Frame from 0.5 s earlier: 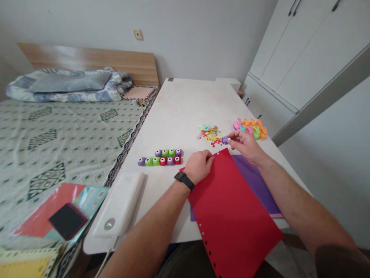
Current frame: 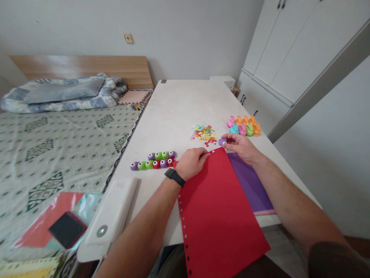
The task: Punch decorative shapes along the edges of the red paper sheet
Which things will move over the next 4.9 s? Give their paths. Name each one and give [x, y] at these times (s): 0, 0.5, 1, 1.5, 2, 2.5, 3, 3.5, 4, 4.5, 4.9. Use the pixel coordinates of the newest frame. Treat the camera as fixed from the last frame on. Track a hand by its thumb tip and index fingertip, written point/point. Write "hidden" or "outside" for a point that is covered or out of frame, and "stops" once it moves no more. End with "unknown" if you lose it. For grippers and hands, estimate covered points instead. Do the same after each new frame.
red paper sheet: [219, 210] [211, 208] [211, 210] [211, 212] [211, 212] [211, 212] [211, 213] [211, 213] stops
small purple craft punch: [222, 142] [224, 143] [221, 146] [220, 148] [221, 148] [221, 147] [221, 148] [221, 150] stops
right hand: [223, 146]/[222, 138] [224, 145]/[221, 139] [222, 149]/[217, 143] [222, 152]/[217, 144] [223, 151]/[217, 144] [223, 150]/[218, 143] [222, 153]/[217, 145] [221, 155]/[216, 146] [221, 157]/[215, 149] stops

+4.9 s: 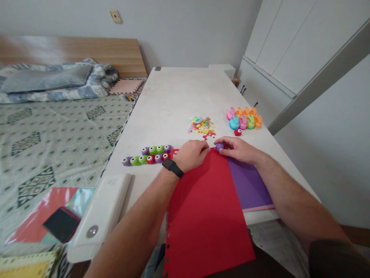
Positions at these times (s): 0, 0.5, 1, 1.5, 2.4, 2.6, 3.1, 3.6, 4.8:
small purple craft punch: [219, 147] [220, 147] [220, 147] [220, 146] [222, 139] [223, 137] stops
right hand: [219, 153]/[214, 145] [219, 153]/[215, 147] [218, 153]/[214, 147] [218, 152]/[215, 147] [220, 143]/[218, 137] [222, 136]/[221, 134] [227, 130]/[223, 136] [228, 128]/[224, 136] [224, 133]/[222, 134]

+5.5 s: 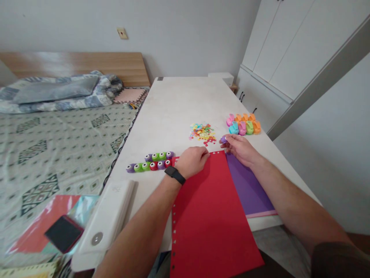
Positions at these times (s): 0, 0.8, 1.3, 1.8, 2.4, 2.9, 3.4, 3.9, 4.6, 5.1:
small purple craft punch: [223, 140] [224, 138] [225, 138] [224, 139] [223, 141] [223, 140] [224, 141] [224, 141] [226, 140] [219, 155]
left hand: [209, 155]/[207, 158] [209, 156]/[207, 158] [209, 156]/[207, 159] [209, 156]/[207, 159] [208, 155]/[206, 157] [208, 155]/[207, 158] [210, 157]/[207, 159] [211, 157]/[208, 160] [212, 160]/[211, 161] [213, 161]/[212, 162]
right hand: [225, 136]/[223, 140] [228, 133]/[224, 139] [228, 131]/[224, 139] [226, 134]/[224, 140] [223, 140]/[222, 138] [224, 140]/[223, 137] [227, 141]/[225, 137] [226, 141]/[224, 138] [228, 140]/[226, 136] [222, 152]/[214, 147]

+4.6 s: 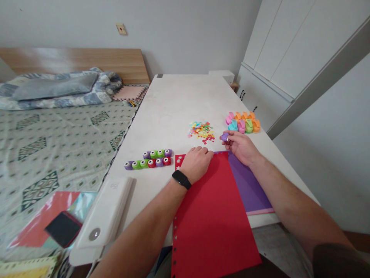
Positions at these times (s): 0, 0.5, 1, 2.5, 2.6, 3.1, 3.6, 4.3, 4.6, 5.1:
small purple craft punch: [224, 137] [217, 152] [199, 191] [209, 165] [215, 151] [225, 137] [225, 136] [227, 136] [226, 136] [224, 138]
right hand: [227, 138]/[225, 134] [220, 150]/[212, 144] [196, 194]/[184, 177] [211, 166]/[202, 153] [217, 150]/[212, 143] [226, 134]/[226, 132] [228, 133]/[225, 135] [231, 132]/[225, 136] [229, 133]/[226, 136] [224, 136]/[224, 135]

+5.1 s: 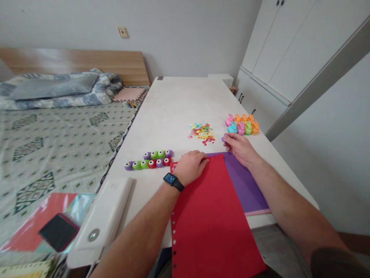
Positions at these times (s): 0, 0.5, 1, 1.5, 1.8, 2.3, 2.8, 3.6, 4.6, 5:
small purple craft punch: [224, 139] [222, 139] [220, 140] [221, 139] [219, 135] [217, 137] [224, 135] [232, 140] [249, 133] [250, 133]
right hand: [224, 137]/[224, 137] [222, 140]/[222, 139] [219, 138]/[220, 139] [221, 134]/[221, 141] [219, 131]/[221, 138] [215, 132]/[218, 139] [223, 131]/[225, 136] [232, 134]/[232, 141] [249, 126]/[247, 133] [244, 131]/[247, 131]

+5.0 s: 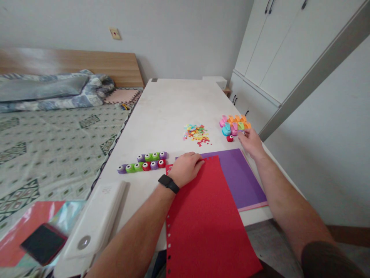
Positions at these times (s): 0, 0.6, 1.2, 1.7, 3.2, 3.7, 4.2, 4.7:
small purple craft punch: [243, 134] [237, 138] [237, 138] [236, 138] [236, 137] [234, 138] stops
small purple craft punch: [140, 158] [140, 158] [140, 158] [140, 158] [140, 158] [140, 158] [140, 160] [135, 147]
right hand: [237, 132]/[240, 131] [235, 138]/[237, 134] [235, 138]/[236, 135] [234, 139]/[236, 135] [234, 140]/[235, 134] [201, 139]/[201, 132] [140, 160]/[142, 155] [136, 146]/[140, 144]

